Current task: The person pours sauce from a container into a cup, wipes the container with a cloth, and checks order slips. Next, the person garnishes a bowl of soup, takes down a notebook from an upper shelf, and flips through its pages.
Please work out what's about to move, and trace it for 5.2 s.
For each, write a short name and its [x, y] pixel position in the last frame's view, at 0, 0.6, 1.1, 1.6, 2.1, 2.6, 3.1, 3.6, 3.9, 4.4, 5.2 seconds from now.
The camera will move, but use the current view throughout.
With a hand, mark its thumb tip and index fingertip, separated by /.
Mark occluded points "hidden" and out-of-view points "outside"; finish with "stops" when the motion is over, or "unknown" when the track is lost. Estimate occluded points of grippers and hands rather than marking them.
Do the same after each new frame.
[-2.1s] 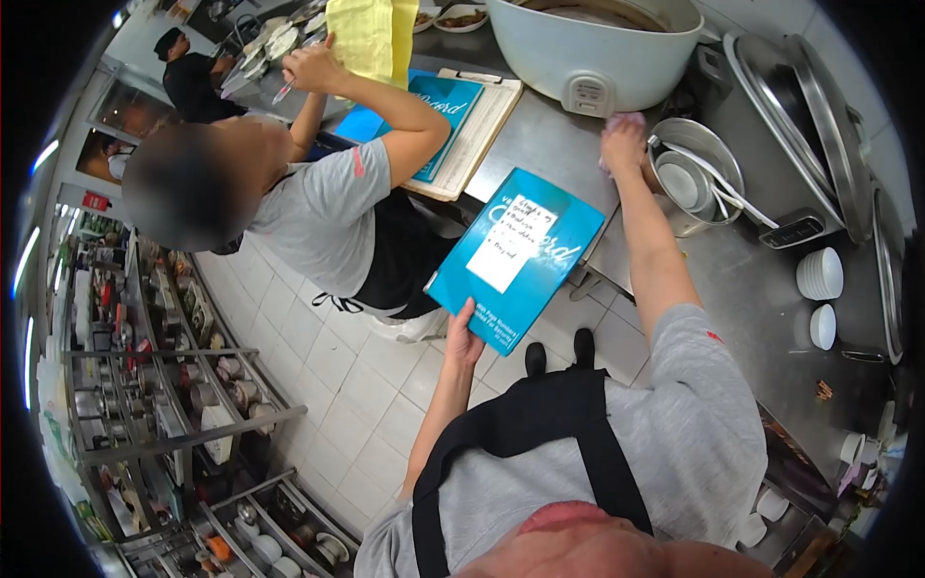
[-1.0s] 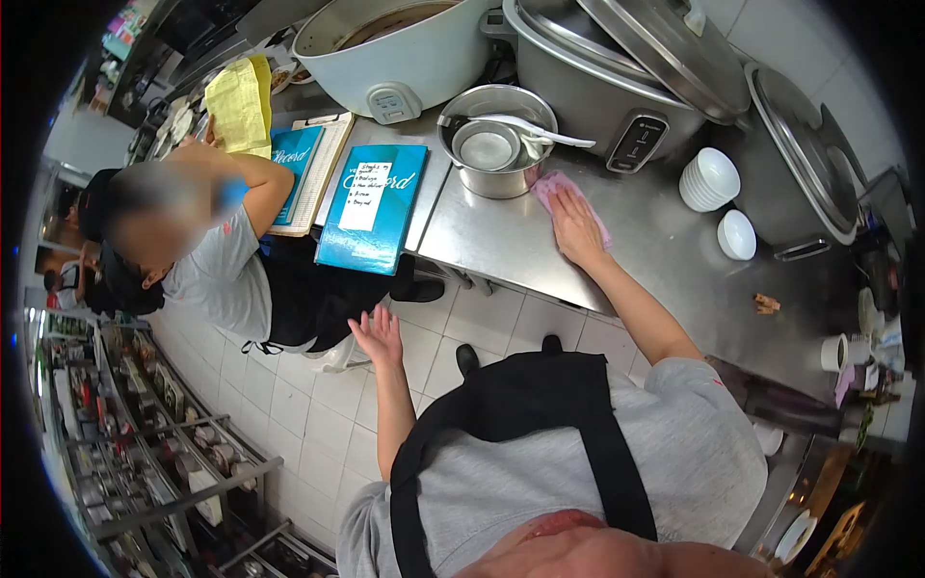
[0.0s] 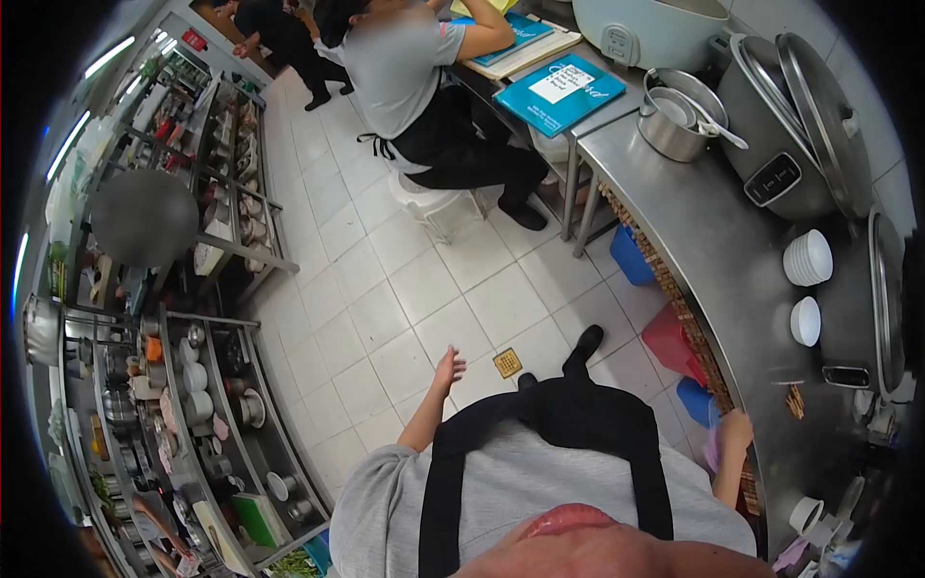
teal record notebook with white label: [559, 92] [559, 92] [559, 92] [559, 92] [551, 146] [558, 168] [556, 188] [496, 261] [462, 282] [451, 268] [449, 257]
pink cleaning cloth: [717, 442] [739, 280] [731, 264] stops
left hand: [451, 344]/[458, 350] [456, 362]/[460, 370] [471, 302]/[475, 316] [524, 134]/[508, 128] [501, 148]/[500, 143] [482, 163]/[493, 154] [501, 205]/[512, 203] [458, 300]/[469, 291] [459, 321]/[461, 318] [418, 369]/[455, 341] [451, 280]/[432, 257]
right hand: [724, 424]/[728, 418] [753, 258]/[759, 261] [674, 208]/[684, 185] [603, 158]/[576, 163] [616, 121]/[626, 103] [616, 138]/[620, 139] [600, 98]/[593, 100] [560, 189]/[558, 191] [485, 266]/[479, 272] [475, 258]/[468, 250] [461, 263]/[458, 248]

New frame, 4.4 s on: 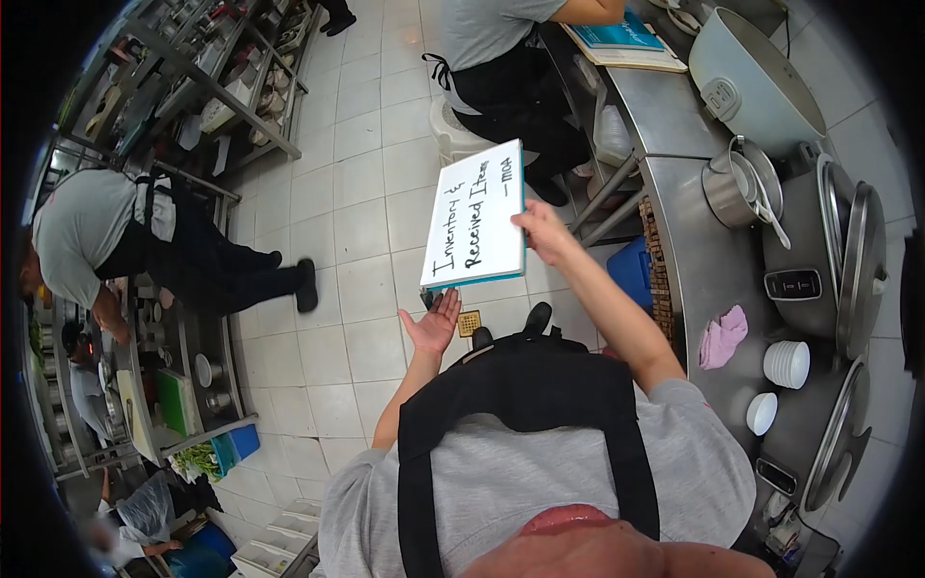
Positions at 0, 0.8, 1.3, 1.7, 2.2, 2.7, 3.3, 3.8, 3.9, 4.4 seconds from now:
teal record notebook with white label: [476, 217] [475, 209] [487, 177] [542, 126] [541, 194] [663, 107] [648, 92] [648, 88] [648, 90] [644, 84]
left hand: [398, 303]/[445, 289] [475, 230]/[468, 199] [405, 212]/[430, 207] [452, 139]/[464, 121] [519, 181]/[517, 184] [666, 74]/[654, 70] [622, 64]/[637, 45] [648, 133]/[642, 126] [633, 85]/[622, 98] [615, 62]/[611, 75]
right hand: [510, 219]/[505, 207] [496, 217]/[498, 202] [560, 152]/[553, 147] [549, 167]/[549, 160] [562, 189]/[573, 192] [681, 141]/[675, 141] [675, 165]/[673, 160] [684, 154]/[674, 164] [688, 159]/[678, 164] [657, 156]/[691, 164]

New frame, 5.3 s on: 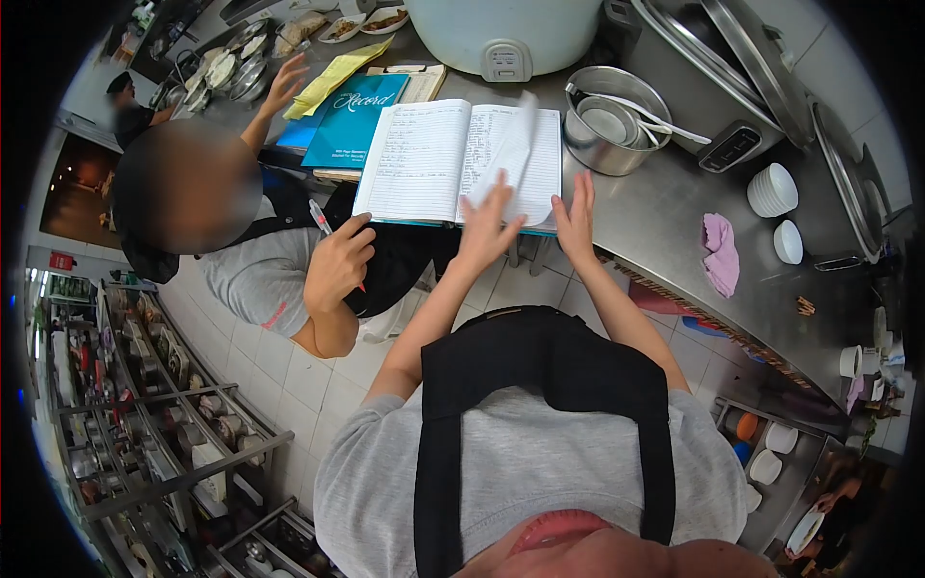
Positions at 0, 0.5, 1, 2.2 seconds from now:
left hand: [522, 219]/[496, 178] [485, 192]/[469, 176] [420, 223]/[412, 216] [601, 287]/[604, 282]
right hand: [557, 197]/[574, 174] [510, 203]/[499, 178] [519, 234]/[527, 194] [656, 351]/[670, 338]

